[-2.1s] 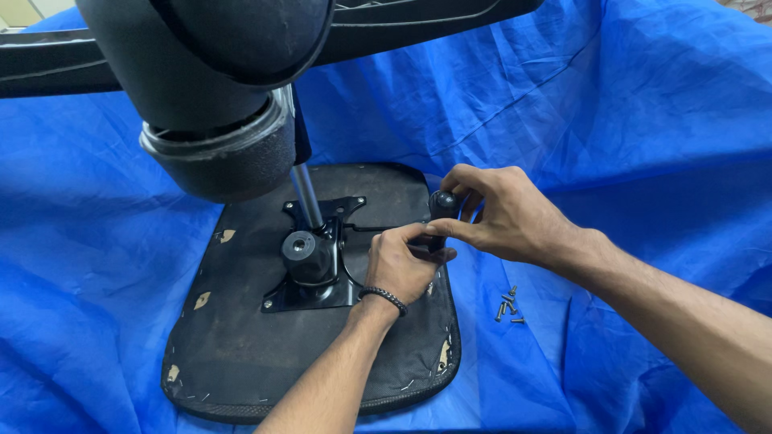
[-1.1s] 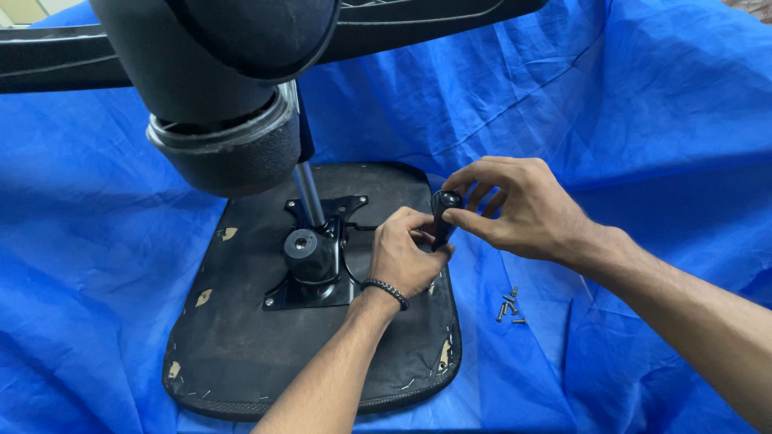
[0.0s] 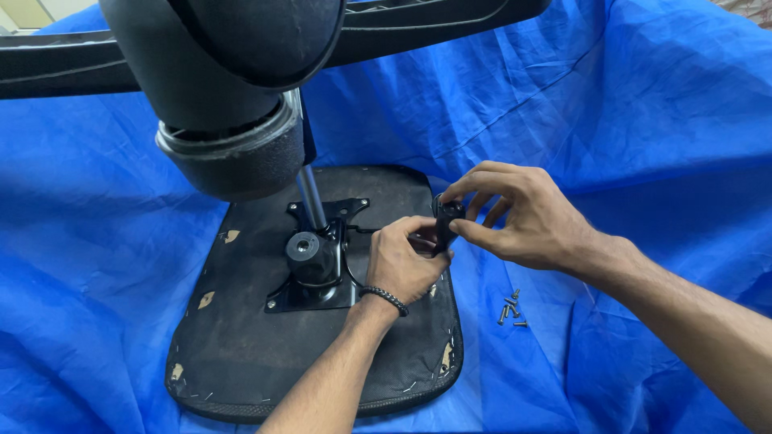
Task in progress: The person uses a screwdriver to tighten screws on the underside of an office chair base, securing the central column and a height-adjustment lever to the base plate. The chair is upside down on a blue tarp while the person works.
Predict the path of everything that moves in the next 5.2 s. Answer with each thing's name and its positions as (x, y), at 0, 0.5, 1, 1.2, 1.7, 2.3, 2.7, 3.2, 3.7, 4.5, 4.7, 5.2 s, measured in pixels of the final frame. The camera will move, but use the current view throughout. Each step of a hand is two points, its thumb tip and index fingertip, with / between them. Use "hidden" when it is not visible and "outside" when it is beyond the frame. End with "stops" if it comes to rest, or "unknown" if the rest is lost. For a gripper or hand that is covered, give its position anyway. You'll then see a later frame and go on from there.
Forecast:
right hand: (460, 228)/(446, 200) (462, 224)/(447, 195) (459, 226)/(449, 195) (458, 225)/(449, 199) (462, 223)/(446, 196) (461, 217)/(449, 193) (455, 224)/(456, 193) (450, 226)/(448, 194) stops

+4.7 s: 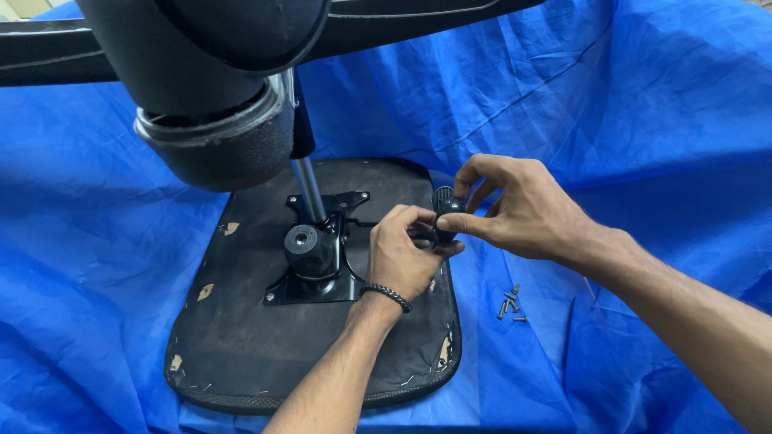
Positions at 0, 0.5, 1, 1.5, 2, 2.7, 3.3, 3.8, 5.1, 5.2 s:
right hand: (448, 224)/(461, 192) (451, 222)/(454, 192) (452, 221)/(454, 190) (451, 222)/(457, 193) (448, 222)/(456, 191) (454, 220)/(439, 186) (447, 226)/(449, 188) (448, 222)/(441, 193) (444, 225)/(443, 195) (441, 225)/(450, 195)

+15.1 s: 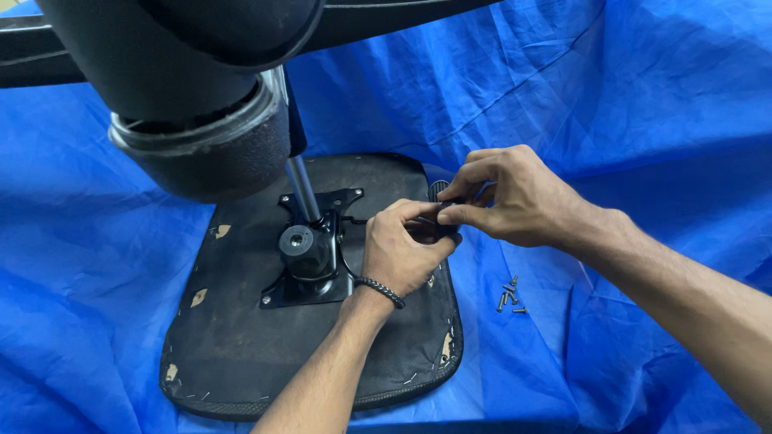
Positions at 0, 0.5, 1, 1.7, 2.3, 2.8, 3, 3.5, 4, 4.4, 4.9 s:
black-handled screwdriver: (445, 227) (443, 227) (439, 222) (444, 231) (437, 227) (445, 225) (437, 234) (436, 245) (433, 252) (440, 254) (507, 232)
left hand: (458, 238)/(445, 212) (454, 239)/(447, 219) (447, 253)/(438, 226) (453, 249)/(445, 231) (449, 251)/(442, 229) (453, 254)/(445, 239) (452, 254)/(446, 237) (399, 294)/(417, 277) (416, 300)/(424, 282) (427, 313)/(422, 279) (421, 310)/(425, 283)
right hand: (445, 220)/(446, 202) (439, 232)/(446, 197) (453, 232)/(452, 203) (431, 221)/(478, 211) (445, 240)/(463, 215) (426, 232)/(477, 225) (440, 251)/(469, 229) (447, 250)/(458, 230) (446, 251)/(456, 235) (452, 256)/(464, 231) (518, 241)/(524, 234)

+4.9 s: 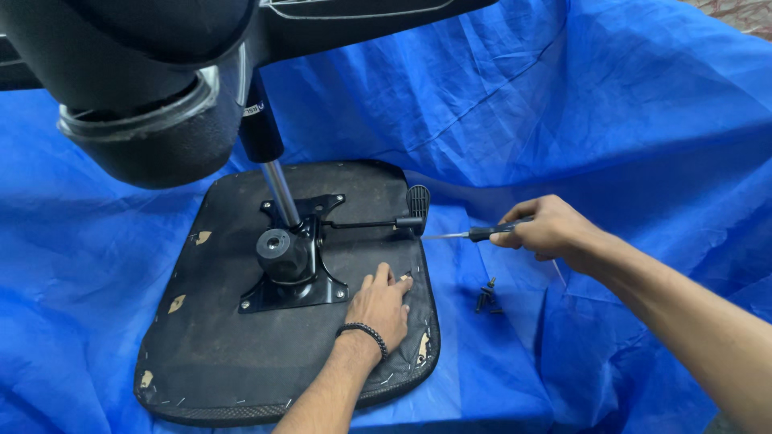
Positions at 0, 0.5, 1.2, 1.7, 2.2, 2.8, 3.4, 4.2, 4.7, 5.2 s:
black-handled screwdriver: (485, 233) (496, 268) (492, 272) (507, 263) stops
small metal screw: hidden hidden hidden hidden (475, 293) (491, 298) (467, 316) (426, 347) (420, 349) (417, 350)
left hand: (404, 311)/(408, 284) (403, 316)/(398, 288) (414, 337)/(408, 304) (413, 332)/(409, 304) (422, 353)/(416, 316) (422, 361)/(414, 322) (424, 370)/(423, 323) (423, 378)/(420, 323) stops
right hand: (495, 241)/(501, 235) (506, 281)/(513, 274) (510, 298)/(501, 270) (489, 304)/(485, 292) (478, 297)/(473, 286) (501, 307)/(494, 295) (497, 309)/(477, 298) (435, 347)/(431, 342) (429, 348)/(429, 345) (423, 351)/(428, 345)

